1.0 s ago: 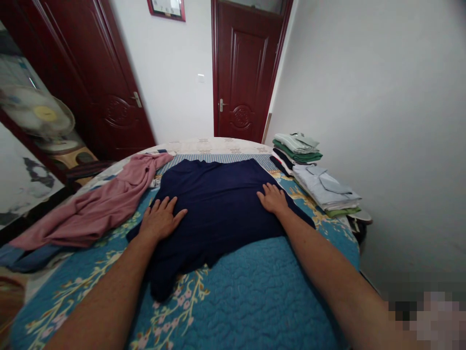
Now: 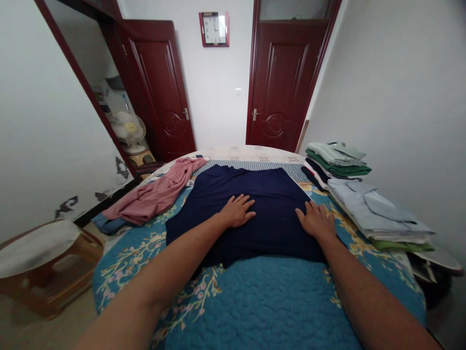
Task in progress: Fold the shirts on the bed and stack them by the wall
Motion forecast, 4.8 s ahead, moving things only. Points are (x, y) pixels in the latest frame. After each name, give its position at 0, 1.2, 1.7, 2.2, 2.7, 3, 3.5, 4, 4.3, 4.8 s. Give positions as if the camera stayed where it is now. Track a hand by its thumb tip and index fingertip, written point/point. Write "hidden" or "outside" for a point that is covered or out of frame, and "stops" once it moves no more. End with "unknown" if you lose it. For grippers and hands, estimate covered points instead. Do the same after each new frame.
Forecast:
navy shirt with red and white stripes: (246, 212) (244, 214) (236, 211) (232, 212) (228, 206) (228, 204) (235, 209) (240, 212) stops
left hand: (256, 213)/(255, 201) (241, 225)/(242, 209) (243, 240)/(249, 220) (242, 241)/(249, 220) (242, 240)/(246, 211) (242, 239)/(245, 213) (236, 240)/(239, 215) (204, 241)/(207, 225) (199, 274)/(202, 249) (186, 261)/(190, 261)
right hand: (298, 208)/(306, 202) (294, 208)/(298, 200) (254, 195)/(259, 187) (268, 179)/(275, 176) (276, 174)/(282, 169) (253, 196)/(258, 188) (292, 200)/(298, 195) (314, 222)/(316, 215) (339, 243)/(334, 232) (324, 252)/(323, 254)

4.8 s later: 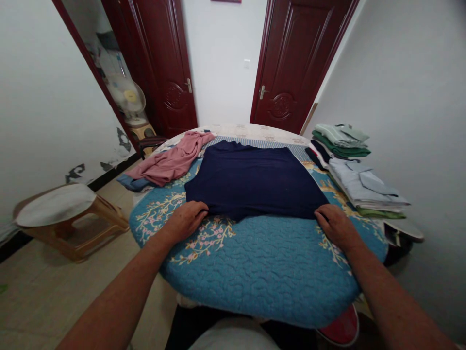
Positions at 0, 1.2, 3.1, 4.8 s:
navy shirt with red and white stripes: (251, 182) (253, 183) (254, 170) (251, 170)
left hand: (205, 211)/(208, 213) (200, 217)/(208, 217) (205, 165)/(203, 169) (193, 179)/(193, 170)
right hand: (316, 214)/(315, 216) (326, 216)/(322, 213) (307, 176)/(306, 176) (313, 179)/(313, 179)

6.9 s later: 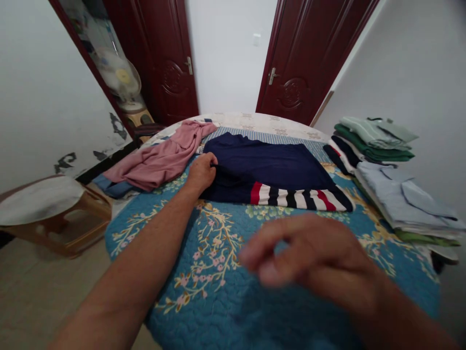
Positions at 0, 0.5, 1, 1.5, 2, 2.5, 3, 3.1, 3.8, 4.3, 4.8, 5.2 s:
navy shirt with red and white stripes: (266, 175) (265, 169) (267, 169) (264, 168) (267, 171) (263, 169) (258, 168) (258, 168) (256, 168) (256, 167) (258, 170) (266, 173)
left hand: (210, 170)/(216, 165) (214, 171)/(214, 168) (210, 168)/(212, 162) (207, 162)/(208, 165) (202, 173)/(210, 161) (200, 171)/(207, 167) (234, 174)/(240, 169) (246, 179)/(255, 174) (245, 177)/(244, 175) (241, 171)/(239, 170) (239, 176)/(241, 163) (234, 189)/(220, 170)
right hand: (266, 240)/(247, 235) (246, 182)/(242, 181) (252, 173)/(249, 170) (253, 176)/(253, 169) (250, 180)/(246, 177) (246, 182)/(248, 170) (317, 180)/(313, 171) (331, 183)/(331, 173) (329, 186)/(326, 178) (340, 182)/(336, 180) (340, 182)/(339, 179) (278, 197)/(276, 183)

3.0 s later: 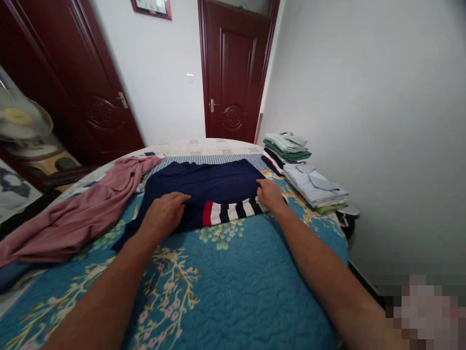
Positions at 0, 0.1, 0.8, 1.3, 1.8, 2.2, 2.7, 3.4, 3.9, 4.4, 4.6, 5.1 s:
left hand: (183, 205)/(190, 198) (197, 207)/(206, 199) (198, 204)/(198, 202) (192, 199)/(191, 199) (190, 205)/(190, 191) (187, 220)/(169, 205) (184, 224)/(162, 214) (210, 224)/(208, 206) unknown
right hand: (259, 189)/(256, 182) (270, 188)/(269, 180) (271, 190)/(268, 184) (277, 185)/(275, 184) (276, 185)/(276, 182) (231, 214)/(228, 202) (252, 203)/(256, 193) (248, 203)/(248, 189) (251, 202)/(250, 192) (272, 194)/(270, 185) (278, 204)/(272, 197) (280, 202)/(275, 202)

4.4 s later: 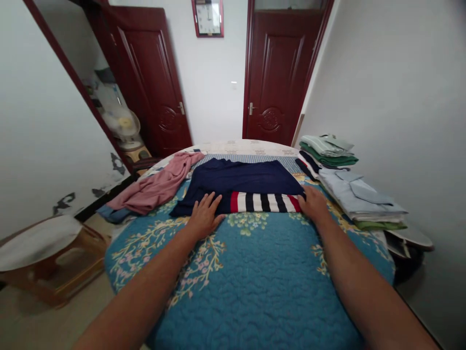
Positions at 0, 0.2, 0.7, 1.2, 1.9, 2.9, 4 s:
navy shirt with red and white stripes: (242, 187) (242, 187) (239, 187) (241, 188) (244, 204) (250, 205) (244, 202)
left hand: (221, 214)/(220, 197) (196, 219)/(200, 209) (186, 217)/(193, 211) (185, 212)/(188, 212) (167, 235)/(178, 234) (190, 203)/(191, 200) (214, 189)/(214, 185)
right hand: (300, 196)/(300, 187) (306, 207)/(300, 200) (309, 206)/(303, 205) (314, 206)/(309, 206) (337, 242)/(330, 243) (272, 209)/(269, 207) (251, 199)/(253, 193)

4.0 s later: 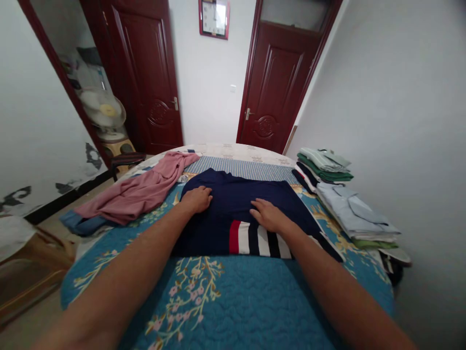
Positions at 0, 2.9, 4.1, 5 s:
navy shirt with red and white stripes: (244, 212) (248, 222) (243, 224) (241, 223)
left hand: (211, 196)/(211, 191) (209, 207)/(215, 207) (186, 209)/(190, 213) (184, 194)/(184, 198)

